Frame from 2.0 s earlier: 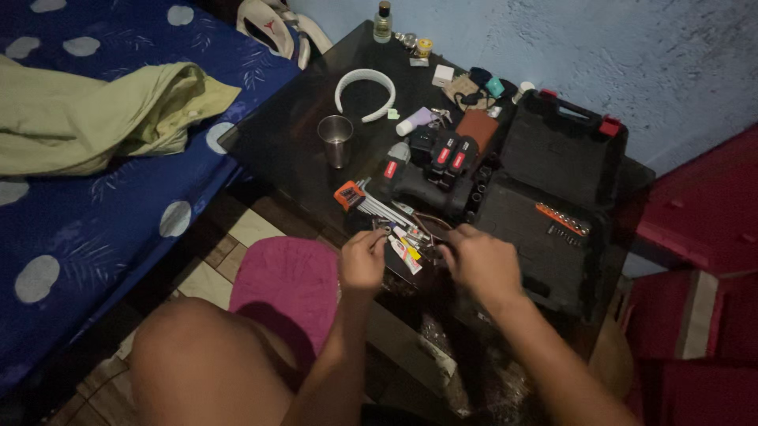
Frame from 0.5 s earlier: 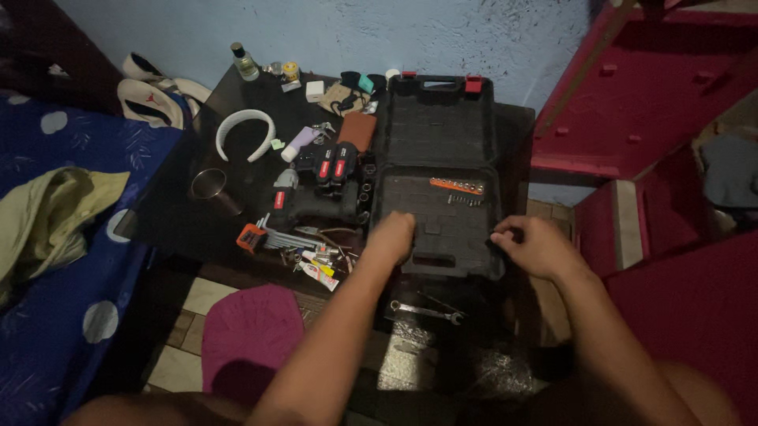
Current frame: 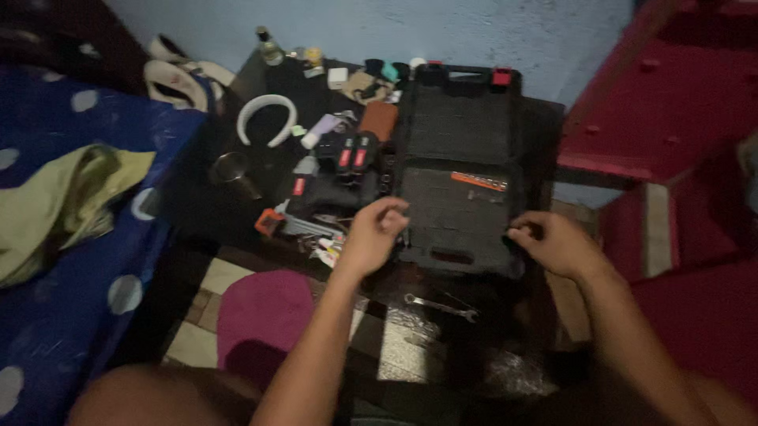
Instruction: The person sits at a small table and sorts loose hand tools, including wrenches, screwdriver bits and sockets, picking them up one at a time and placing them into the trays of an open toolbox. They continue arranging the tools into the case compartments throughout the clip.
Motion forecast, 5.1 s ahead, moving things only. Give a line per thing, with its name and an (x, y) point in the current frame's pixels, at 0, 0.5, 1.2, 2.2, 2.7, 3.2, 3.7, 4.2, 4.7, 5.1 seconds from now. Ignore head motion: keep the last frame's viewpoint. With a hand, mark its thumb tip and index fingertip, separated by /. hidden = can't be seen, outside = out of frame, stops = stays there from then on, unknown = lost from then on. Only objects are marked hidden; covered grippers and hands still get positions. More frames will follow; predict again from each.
long-nose pliers with brown handles: (336, 222) (336, 222) (346, 231) (436, 251) (540, 216) (563, 207) (555, 222) (453, 285) stops
black screwdriver bit holder strip: (483, 196) (483, 196) (483, 196) (483, 196) (481, 195) (479, 193) (464, 201) (409, 271) (422, 271) (425, 272)
left hand: (400, 223)/(402, 213) (312, 246)/(313, 239) (321, 229)/(327, 222) (407, 252)/(416, 232) (489, 206)/(495, 187) (476, 204)/(494, 185) (476, 204)/(472, 182) (405, 279)/(413, 264) (417, 277)/(416, 257) (421, 278)/(419, 256)
right hand: (511, 235)/(513, 228) (496, 245)/(500, 236) (493, 250)/(495, 242) (440, 279)/(445, 231) (549, 236)/(550, 234) (572, 230)/(569, 221) (554, 237)/(550, 238) (457, 319)/(434, 276) (452, 312)/(441, 280) (449, 306)/(438, 279)

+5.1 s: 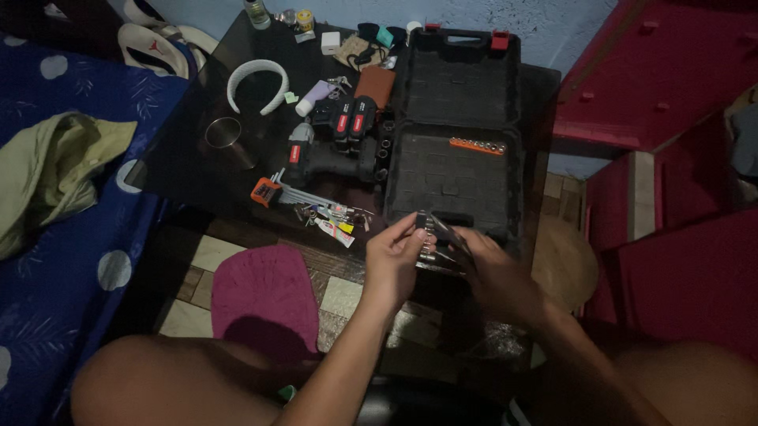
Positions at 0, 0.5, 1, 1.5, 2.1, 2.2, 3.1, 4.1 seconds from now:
long-nose pliers with brown handles: (451, 237) (457, 236) (470, 239) (460, 236) (459, 240) (460, 240) (459, 258) (462, 252)
black screwdriver bit holder strip: (425, 231) (424, 230) (429, 238) (427, 230) (426, 230) (427, 230) (413, 233) (406, 235)
left hand: (424, 232)/(421, 212) (423, 231)/(423, 211) (422, 229)/(444, 215) (428, 229)/(433, 208) (427, 229)/(434, 209) (426, 229)/(432, 210) (416, 233)/(424, 222) (428, 242)/(430, 228)
right hand: (455, 255)/(442, 231) (474, 258)/(455, 233) (468, 259)/(452, 235) (483, 261)/(460, 229) (476, 266)/(463, 239) (476, 268)/(462, 239) (457, 273)/(459, 280) (468, 268)/(464, 272)

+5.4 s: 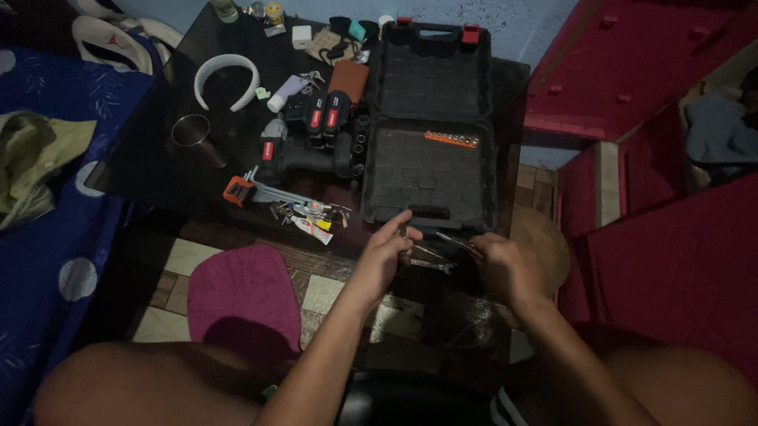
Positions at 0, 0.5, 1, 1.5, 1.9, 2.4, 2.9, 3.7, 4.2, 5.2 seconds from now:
long-nose pliers with brown handles: (464, 246) (469, 246) (470, 246) (486, 240) (475, 235) (471, 237) (547, 234) (483, 244) (481, 245) (503, 212)
black screwdriver bit holder strip: (404, 237) (399, 235) (403, 236) (429, 243) (442, 250) (440, 251) (371, 209) (387, 225) (387, 225) (397, 236)
left hand: (405, 241)/(409, 213) (403, 243)/(407, 213) (403, 247)/(408, 217) (429, 241)/(433, 219) (444, 255)/(446, 237) (441, 247)/(445, 233) (367, 209)/(366, 192) (387, 222)/(385, 204) (386, 223)/(383, 205) (395, 229)/(392, 212)
right hand: (481, 254)/(471, 248) (489, 258)/(476, 246) (480, 255)/(472, 242) (463, 248)/(460, 250) (449, 248)/(448, 255) (447, 247)/(451, 254) (523, 242)/(526, 246) (485, 258)/(484, 247) (480, 261)/(483, 254) (495, 231)/(511, 200)

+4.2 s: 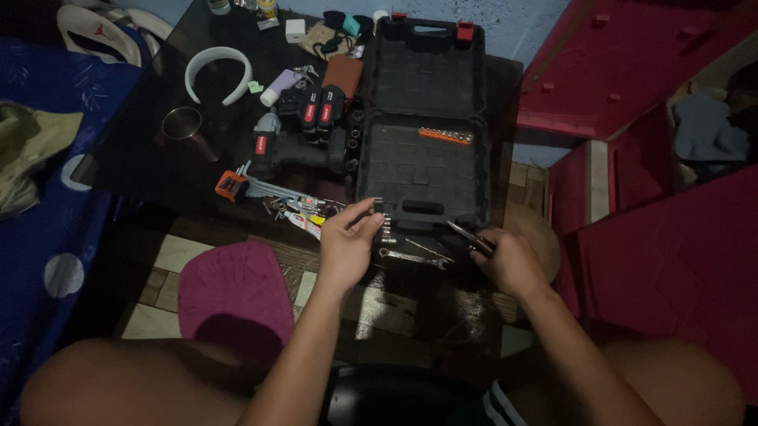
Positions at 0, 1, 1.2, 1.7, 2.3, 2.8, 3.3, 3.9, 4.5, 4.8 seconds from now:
long-nose pliers with brown handles: (475, 239) (496, 207) (495, 206) (502, 213) stops
black screwdriver bit holder strip: (381, 220) (391, 231) (396, 234) (422, 243) (418, 244) (393, 236) (400, 238) (398, 237) (413, 236) (425, 237)
small silver screwdriver bit: hidden hidden hidden (426, 244) (424, 245) (472, 246) stops
left hand: (380, 218)/(377, 200) (390, 224)/(386, 207) (395, 225)/(389, 210) (420, 240)/(418, 221) (408, 239)/(409, 218) (395, 230)/(392, 214) (403, 235)/(398, 219) (401, 232)/(396, 217) (412, 228)/(409, 212) (425, 248)/(427, 229)
right hand: (474, 255)/(477, 248) (488, 226)/(503, 196) (487, 224)/(500, 195) (432, 246)/(427, 243) (440, 248)/(440, 256) (501, 256)/(500, 256) (484, 256)/(482, 248) (481, 255)/(481, 249) (433, 265)/(431, 267) (425, 264)/(420, 270)

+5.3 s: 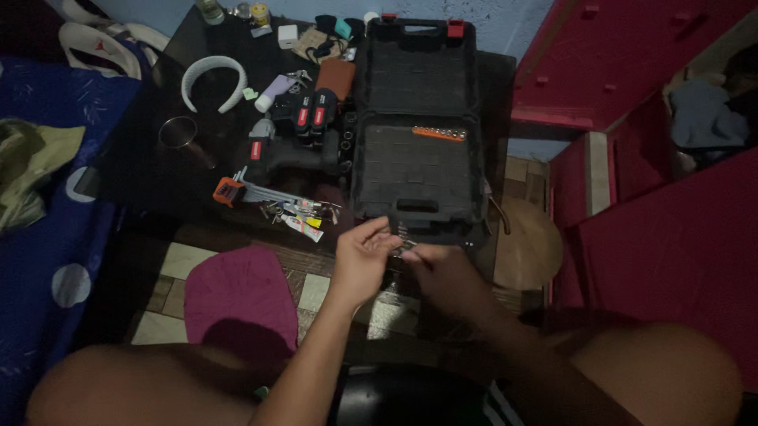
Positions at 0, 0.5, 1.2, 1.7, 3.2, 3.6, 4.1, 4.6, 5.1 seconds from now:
black screwdriver bit holder strip: (396, 233) (354, 214) (392, 224) (393, 225) (339, 197) (357, 207) (375, 212) (410, 222) (432, 236)
small silver screwdriver bit: (406, 247) (463, 228) (463, 241) (463, 242) (471, 243) stops
left hand: (397, 238)/(398, 220) (361, 219)/(356, 203) (395, 235)/(392, 217) (395, 236)/(393, 218) (343, 209)/(338, 195) (362, 215)/(357, 201) (377, 222)/(374, 208) (412, 232)/(409, 215) (434, 249)/(431, 248)
right hand: (405, 255)/(408, 263) (465, 236)/(461, 227) (464, 245)/(462, 234) (459, 248)/(457, 233) (506, 226)/(507, 222) (489, 250)/(487, 243) (480, 251)/(481, 246) (469, 243)/(464, 234) (442, 252)/(437, 250)

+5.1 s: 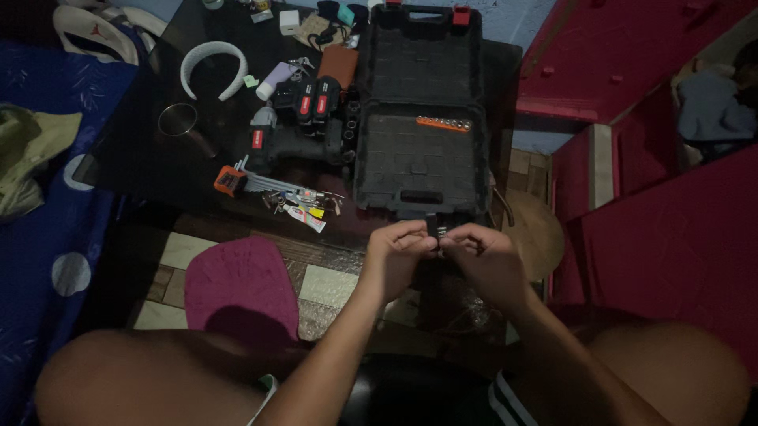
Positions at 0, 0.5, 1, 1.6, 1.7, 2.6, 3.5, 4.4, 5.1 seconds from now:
black screwdriver bit holder strip: (435, 228) (367, 204) (412, 213) (412, 215) (416, 217) (387, 217) (389, 217) (423, 223) (423, 229)
small silver screwdriver bit: (443, 237) (508, 234) (494, 239) (485, 243) (486, 243) hidden hidden hidden hidden
left hand: (436, 242)/(433, 240) (365, 212)/(362, 198) (414, 224)/(408, 202) (416, 228)/(413, 209) (419, 231)/(416, 213) (390, 227)/(392, 217) (390, 225)/(385, 207) (422, 232)/(422, 221) (431, 242)/(430, 247)
right hand: (445, 244)/(439, 243) (511, 230)/(511, 225) (495, 244)/(495, 239) (487, 248)/(489, 241) (486, 249)/(487, 239) (478, 223)/(474, 220) (497, 247)/(496, 236) (454, 237)/(448, 229) (436, 241)/(431, 240)

